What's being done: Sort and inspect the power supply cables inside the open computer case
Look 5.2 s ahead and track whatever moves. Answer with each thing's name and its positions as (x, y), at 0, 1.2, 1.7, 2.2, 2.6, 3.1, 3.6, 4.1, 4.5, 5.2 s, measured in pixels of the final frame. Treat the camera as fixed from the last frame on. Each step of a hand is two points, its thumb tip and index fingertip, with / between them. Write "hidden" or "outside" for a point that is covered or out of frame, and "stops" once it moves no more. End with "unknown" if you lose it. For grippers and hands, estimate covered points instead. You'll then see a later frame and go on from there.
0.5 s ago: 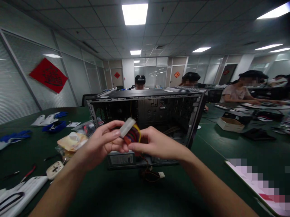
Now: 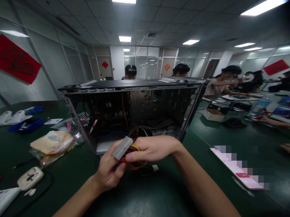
multicolored power cable bundle with wide white connector: (128, 150) (139, 156) (180, 152) (123, 170) (115, 127) (112, 119) (111, 118) (106, 119) (116, 134) (149, 185)
left hand: (125, 165)/(134, 151) (128, 171)/(131, 162) (138, 182)/(146, 175) (134, 175)/(140, 167) (137, 174)/(143, 170) (138, 175)/(144, 178) (137, 174)/(143, 171) (120, 148)/(124, 143) (105, 140)/(115, 140) (149, 189)/(156, 189)
right hand: (127, 163)/(140, 164) (132, 169)/(143, 172) (171, 163)/(167, 172) (121, 185)/(126, 174) (109, 134)/(114, 136) (109, 122)/(113, 123) (110, 121)/(112, 123) (106, 121)/(112, 125) (145, 168)/(149, 171) (143, 200)/(135, 174)

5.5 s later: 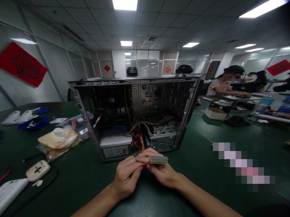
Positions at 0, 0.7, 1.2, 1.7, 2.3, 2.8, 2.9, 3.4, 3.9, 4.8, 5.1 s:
multicolored power cable bundle with wide white connector: (150, 160) (148, 155) (148, 154) (147, 154) (146, 152) (143, 158) (143, 159) (143, 164) (146, 166) (118, 120) (114, 116)
left hand: (141, 168)/(149, 166) (141, 163)/(143, 163) (144, 163)/(144, 160) (144, 164)/(144, 165) (141, 159)/(143, 161) (139, 165)/(139, 165) (140, 166)/(139, 163) (141, 170)/(144, 171) (145, 173)/(149, 177) (133, 159)/(140, 158) (134, 162)/(139, 161)
right hand: (148, 167)/(136, 161) (144, 161)/(141, 161) (145, 160)/(142, 158) (145, 158)/(142, 160) (145, 156)/(141, 157) (145, 162)/(143, 167) (145, 162)/(143, 168) (145, 170)/(140, 171) (153, 173)/(142, 172) (120, 125)/(124, 129) (112, 118)/(116, 119)

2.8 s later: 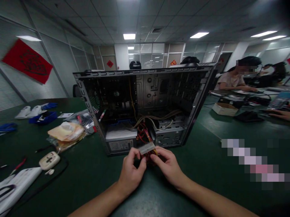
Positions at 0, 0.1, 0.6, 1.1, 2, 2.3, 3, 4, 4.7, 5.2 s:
multicolored power cable bundle with wide white connector: (148, 152) (148, 153) (149, 157) (151, 159) (123, 113) (118, 110) (114, 111) (123, 128) (153, 150) (152, 148)
left hand: (144, 158)/(144, 158) (145, 159)/(144, 156) (146, 163)/(149, 164) (150, 165)/(155, 170) (138, 152)/(145, 151) (139, 155)/(145, 154) (141, 157)/(146, 154) (119, 126)/(130, 133) (152, 160)/(155, 159) (148, 153)/(151, 159)
right hand: (151, 155)/(149, 160) (150, 156)/(149, 161) (151, 163)/(145, 163) (159, 166)/(148, 165) (124, 119)/(129, 122) (116, 111)/(120, 113) (116, 109)/(118, 112) (154, 141)/(153, 146) (152, 153)/(153, 161) (152, 150)/(153, 157)

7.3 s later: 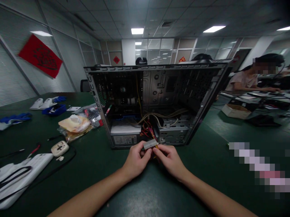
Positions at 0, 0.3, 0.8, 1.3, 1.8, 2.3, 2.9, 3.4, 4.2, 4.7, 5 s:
right hand: (153, 148)/(157, 159) (153, 148)/(152, 156) (153, 150)/(153, 158) (155, 150)/(153, 157) (155, 150)/(153, 157) stops

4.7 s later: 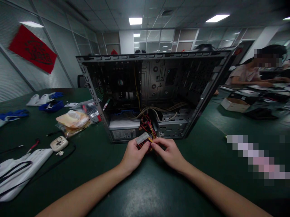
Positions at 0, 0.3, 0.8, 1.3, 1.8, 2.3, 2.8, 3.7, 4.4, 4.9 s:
multicolored power cable bundle with wide white connector: (145, 140) (145, 141) (145, 141) (146, 142) (146, 143) (146, 143) (145, 142) (147, 144) (147, 147) (147, 154)
left hand: (150, 142)/(151, 142) (150, 143)/(149, 142) (150, 143)/(150, 143) (151, 145)/(151, 145) (152, 146)/(152, 147) (152, 146)/(153, 145) (150, 146)/(151, 146) (152, 147)/(153, 147) (153, 151)/(151, 154) (152, 161)/(150, 162)
right hand: (152, 144)/(151, 148) (152, 144)/(151, 148) (150, 147)/(151, 149) (152, 145)/(152, 149) (154, 145)/(152, 149) (154, 147)/(153, 149) (152, 147)/(152, 149) (155, 146)/(154, 149) (157, 151)/(154, 153) (157, 161)/(150, 161)

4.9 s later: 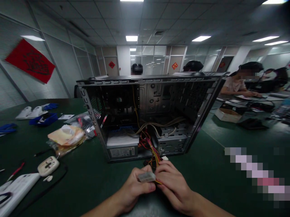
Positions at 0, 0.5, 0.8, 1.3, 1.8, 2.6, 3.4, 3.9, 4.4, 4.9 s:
multicolored power cable bundle with wide white connector: (150, 178) (145, 162) (118, 120) (119, 115) (117, 114) (125, 124) (125, 121) (125, 132) (168, 158) (153, 165)
left hand: (156, 188)/(153, 188) (146, 171)/(151, 165) (147, 169)/(152, 171) (149, 172)/(150, 175) (147, 169)/(151, 166) (119, 133)/(128, 128) (130, 124)/(132, 128) (126, 132)/(136, 138) (152, 174)/(156, 172) (146, 165)/(148, 177)
right hand: (161, 186)/(154, 187) (150, 168)/(144, 165) (120, 123)/(123, 124) (120, 117)/(123, 117) (118, 115)/(120, 118) (149, 175)/(150, 177) (149, 180)/(151, 185) (151, 174)/(152, 179) (155, 168)/(149, 168) (144, 175)/(145, 179)

